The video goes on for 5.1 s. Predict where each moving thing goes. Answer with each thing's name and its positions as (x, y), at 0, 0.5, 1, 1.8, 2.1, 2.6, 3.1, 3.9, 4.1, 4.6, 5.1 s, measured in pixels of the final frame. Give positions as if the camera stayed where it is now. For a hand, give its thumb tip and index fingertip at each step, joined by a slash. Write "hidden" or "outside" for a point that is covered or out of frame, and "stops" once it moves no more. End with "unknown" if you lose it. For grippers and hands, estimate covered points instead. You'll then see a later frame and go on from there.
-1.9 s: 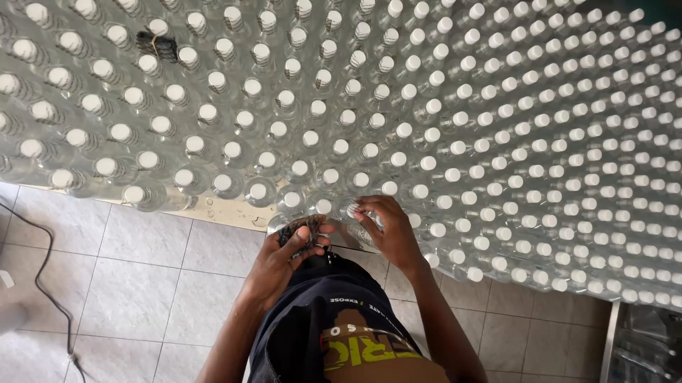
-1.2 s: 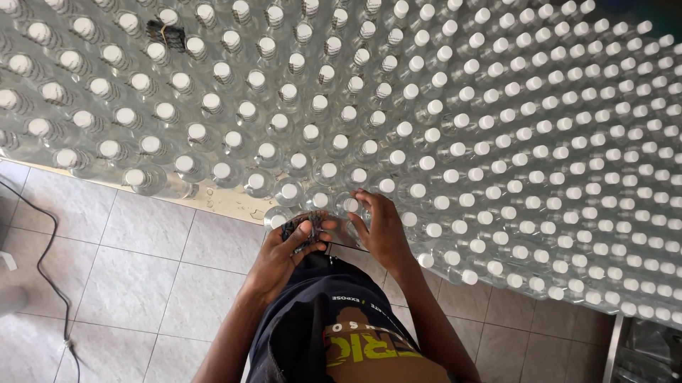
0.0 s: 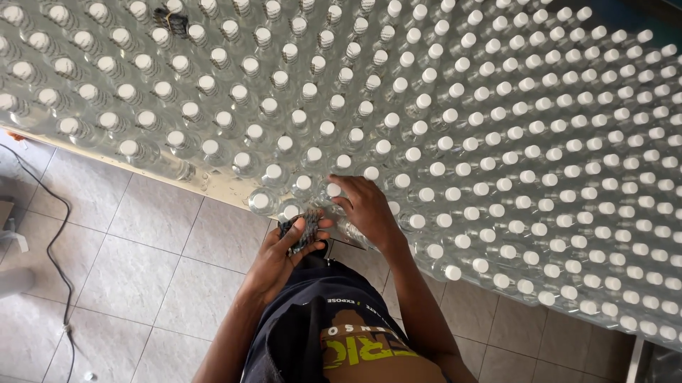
bundle of black-printed plastic cap seals: (303, 230) (331, 266) (322, 271) (248, 245) (254, 246) (276, 257) (309, 230) (324, 218) (324, 219) (329, 236) (304, 228)
clear plastic cap seal: hidden (353, 262) (345, 260) (329, 232) (304, 235) (303, 255) (364, 191) (363, 201) stops
clear plastic cap seal: hidden hidden hidden hidden hidden hidden hidden hidden hidden (347, 231) (372, 166)
left hand: (301, 220)/(321, 221) (344, 268)/(360, 262) (335, 274)/(350, 268) (253, 240)/(274, 241) (263, 244)/(283, 249) (284, 260)/(305, 256) (314, 226)/(329, 218) (327, 211)/(341, 201) (329, 209)/(344, 203) (344, 235)/(357, 236) (311, 224)/(327, 223)
right hand: (332, 199)/(328, 177) (352, 275)/(352, 252) (351, 265)/(346, 249) (323, 237)/(324, 231) (302, 247)/(302, 232) (297, 263)/(303, 244) (360, 189)/(357, 176) (360, 210)/(359, 190) (361, 213)/(361, 187) (350, 239)/(349, 223) (375, 164)/(368, 153)

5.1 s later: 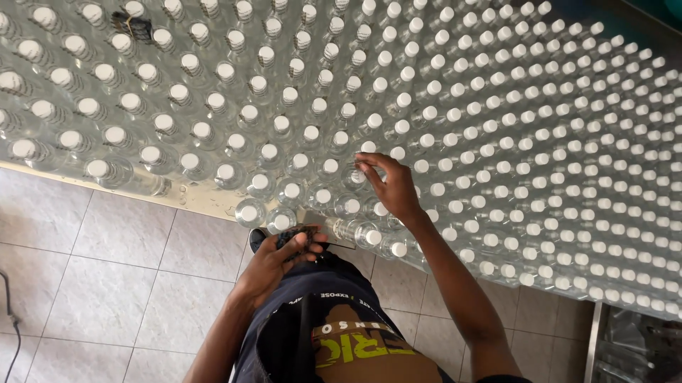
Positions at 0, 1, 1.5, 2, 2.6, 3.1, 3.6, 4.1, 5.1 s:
bundle of black-printed plastic cap seals: (297, 238) (322, 246) (323, 233) (319, 222) (328, 216) (322, 210) (327, 203) (330, 202) (342, 203)
clear plastic cap seal: hidden hidden hidden (338, 215) (352, 196) (369, 139) (370, 144) (369, 147) hidden
left hand: (304, 235)/(320, 231) (326, 238)/(338, 228) (329, 226)/(343, 218) (333, 220)/(348, 227) (335, 209)/(353, 216) (329, 200)/(344, 196) (333, 194)/(347, 190) (335, 192)/(348, 188) (352, 197)/(365, 194)
right hand: (362, 167)/(355, 157) (364, 185)/(360, 172) (358, 185)/(354, 166) (337, 222)/(335, 206) (352, 201)/(351, 189) (373, 133)/(364, 123) (369, 155)/(371, 140) (368, 155)/(364, 140) (371, 178)/(367, 169)

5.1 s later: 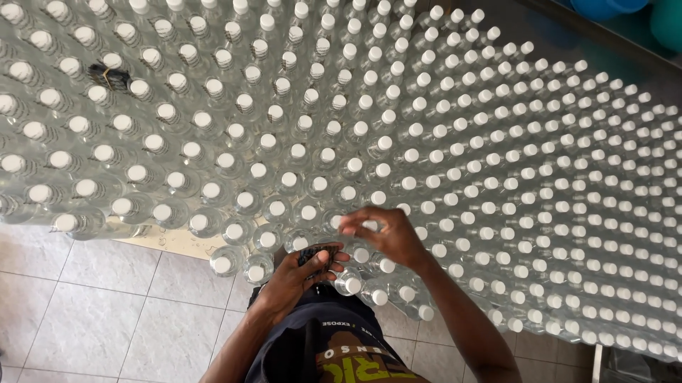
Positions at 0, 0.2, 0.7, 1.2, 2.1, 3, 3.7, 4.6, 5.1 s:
bundle of black-printed plastic cap seals: (317, 259) (308, 258) (297, 260) (301, 257) (323, 249) (301, 250) (305, 248) (322, 250) (318, 254)
clear plastic cap seal: (342, 226) (357, 160) (354, 163) (355, 164) hidden hidden hidden hidden hidden
clear plastic cap seal: hidden hidden hidden hidden (339, 213) (362, 127) (361, 127) hidden hidden
left hand: (326, 254)/(342, 247) (317, 253)/(332, 247) (305, 253)/(320, 245) (309, 250)/(324, 243) (331, 241)/(348, 236) (307, 240)/(323, 235) (310, 237)/(327, 232) (335, 251)/(352, 250) (332, 258)/(347, 252)
right hand: (346, 234)/(342, 224) (360, 162)/(360, 147) (359, 166)/(355, 156) (352, 175)/(351, 149) (348, 217)/(338, 203) (360, 134)/(365, 119) (360, 135)/(356, 121) (341, 248)/(328, 221) (338, 253)/(330, 236)

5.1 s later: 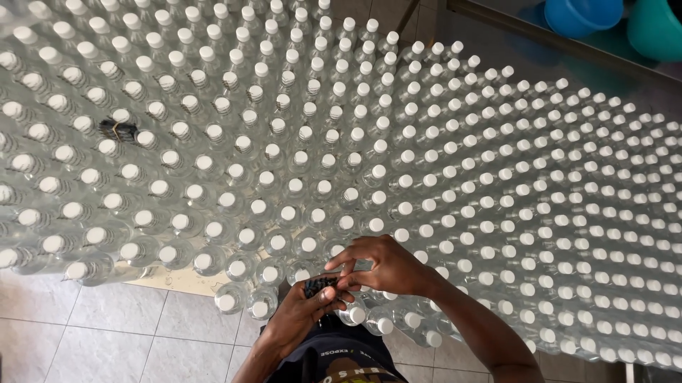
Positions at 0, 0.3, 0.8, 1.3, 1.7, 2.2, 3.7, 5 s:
bundle of black-printed plastic cap seals: (320, 286) (302, 285) (282, 297) (284, 291) (302, 277) (334, 275) (272, 283) (304, 281)
clear plastic cap seal: (339, 277) (339, 192) (359, 128) (360, 132) hidden hidden hidden hidden
clear plastic cap seal: hidden hidden hidden hidden hidden (350, 264) (364, 109) hidden
left hand: (334, 289)/(349, 281) (311, 279)/(324, 267) (285, 287)/(301, 274) (287, 282)/(302, 270) (304, 267)/(319, 257) (342, 272)/(358, 266) (274, 273)/(287, 264) (309, 273)/(322, 264)
right hand: (339, 284)/(329, 268) (344, 202)/(334, 186) (362, 123)/(354, 119) (356, 141)/(356, 111) (361, 164)/(357, 141) (354, 273)/(349, 257) (361, 115)/(367, 110) (361, 177)/(358, 173)

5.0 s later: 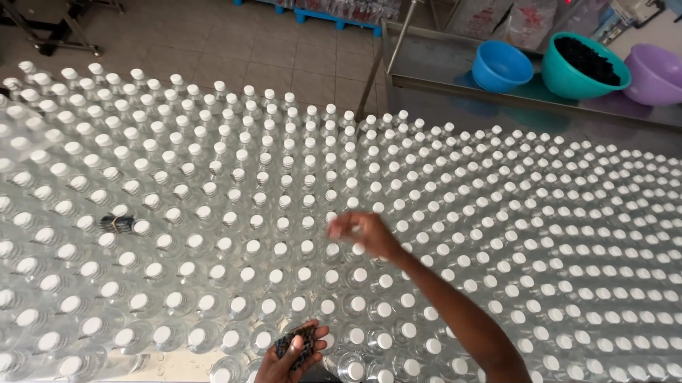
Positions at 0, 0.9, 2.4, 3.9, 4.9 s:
bundle of black-printed plastic cap seals: (296, 345) (269, 357) (283, 357) (279, 351) (302, 346)
clear plastic cap seal: (332, 234) (353, 182) hidden hidden hidden
left hand: (299, 335)/(313, 325) (270, 347)/(284, 336) (287, 351)/(300, 335) (283, 341)/(300, 328) (308, 343)/(327, 334)
right hand: (334, 233)/(331, 230) (350, 188)/(352, 173) (348, 188)/(346, 179) (347, 214)/(345, 198) (333, 290)/(331, 282)

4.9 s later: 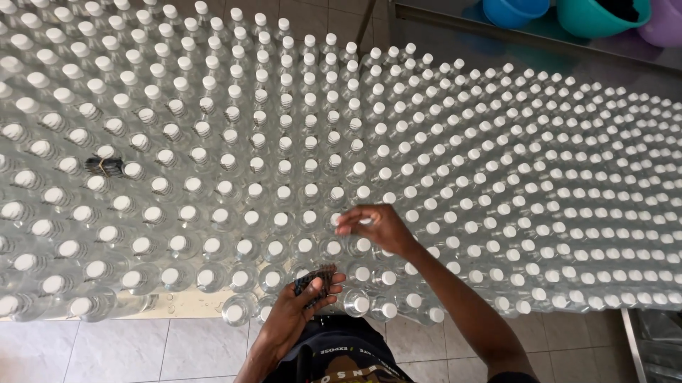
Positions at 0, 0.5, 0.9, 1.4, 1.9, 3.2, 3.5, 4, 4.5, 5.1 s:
bundle of black-printed plastic cap seals: (314, 284) (294, 295) (295, 292) (297, 293) (320, 292) (289, 297) (283, 299) (308, 304) (318, 316) (323, 333)
clear plastic cap seal: (339, 226) (358, 163) (360, 168) (358, 168) hidden hidden hidden hidden hidden hidden
clear plastic cap seal: hidden hidden hidden hidden (334, 276) (363, 190) (363, 190) hidden hidden hidden
clear plastic cap seal: hidden hidden hidden hidden hidden hidden hidden (325, 291) (354, 243) (369, 219)
left hand: (321, 281)/(337, 273) (297, 287)/(315, 279) (299, 284)/(316, 277) (301, 286)/(317, 275) (328, 284)/(345, 283) (294, 288)/(309, 279) (288, 293)/(304, 282) (318, 295)/(336, 295) (326, 310)/(339, 299) (327, 326)/(336, 306)
right hand: (342, 232)/(340, 224) (360, 158)/(355, 153) (358, 173)/(362, 164) (359, 176)/(358, 154) (335, 281)/(332, 267) (360, 198)/(359, 177) (362, 200)/(361, 178) (326, 299)/(321, 278) (356, 248)/(351, 235) (370, 224)/(373, 217)

